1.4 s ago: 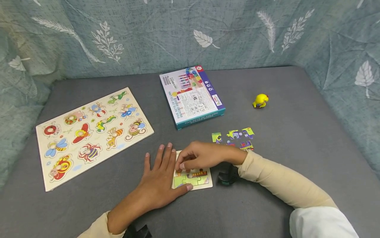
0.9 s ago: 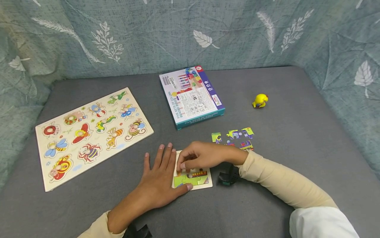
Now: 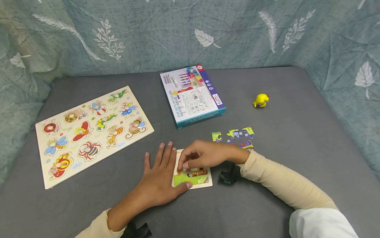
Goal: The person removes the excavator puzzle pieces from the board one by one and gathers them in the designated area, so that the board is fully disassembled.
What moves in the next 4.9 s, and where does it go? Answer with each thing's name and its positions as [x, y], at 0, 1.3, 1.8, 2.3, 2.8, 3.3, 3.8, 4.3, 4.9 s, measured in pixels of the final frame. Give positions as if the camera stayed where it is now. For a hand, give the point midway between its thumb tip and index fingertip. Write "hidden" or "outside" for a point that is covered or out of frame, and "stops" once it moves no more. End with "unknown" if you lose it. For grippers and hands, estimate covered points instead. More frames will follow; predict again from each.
green corner puzzle piece with blue patch: [180, 178] [181, 178] [180, 177] [180, 169] [193, 158] [202, 157] [211, 160] [218, 164] [219, 162]
right hand: [175, 167] [174, 171] [174, 173] [173, 161] [185, 150] [193, 149] [201, 152] [208, 157] [209, 154]

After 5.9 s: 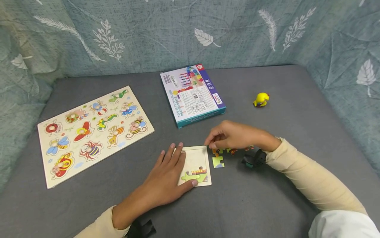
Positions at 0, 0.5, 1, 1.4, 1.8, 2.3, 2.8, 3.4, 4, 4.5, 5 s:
right hand: [201, 146] [196, 145] [187, 158] [182, 162] [182, 162] [180, 162] [181, 161] [182, 161] [181, 166] stops

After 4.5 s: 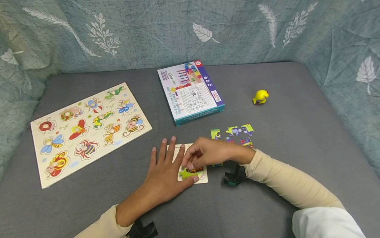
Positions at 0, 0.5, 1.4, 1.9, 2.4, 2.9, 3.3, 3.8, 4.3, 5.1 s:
green edge puzzle piece with tabs: [189, 174] [189, 173] [193, 167] [206, 162] [215, 160] [224, 158] [231, 159] [233, 161] stops
right hand: [180, 166] [181, 167] [184, 159] [195, 155] [204, 154] [213, 152] [219, 153] [221, 155] [221, 153] [207, 153]

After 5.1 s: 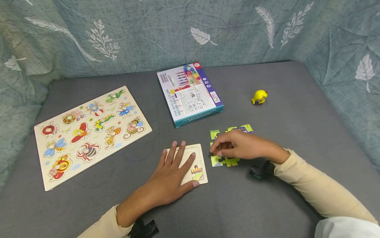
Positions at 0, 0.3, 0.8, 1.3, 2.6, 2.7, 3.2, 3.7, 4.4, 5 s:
corner puzzle piece with excavator track: [197, 173] [197, 173] [197, 173] [197, 173] [197, 174] [197, 174] [197, 174] [197, 174] [198, 172] [210, 171]
right hand: [207, 153] [201, 156] [196, 161] [194, 164] [192, 163] [191, 164] [189, 164] [189, 169] [189, 166] [200, 163]

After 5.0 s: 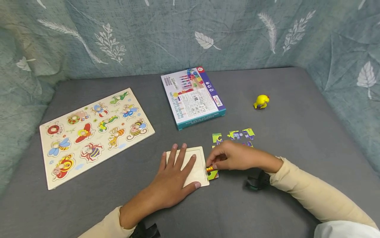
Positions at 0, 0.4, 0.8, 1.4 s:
corner puzzle piece with excavator track: [212, 173] [221, 170] [231, 165] [244, 162]
right hand: [202, 165] [211, 163] [219, 159] [232, 156]

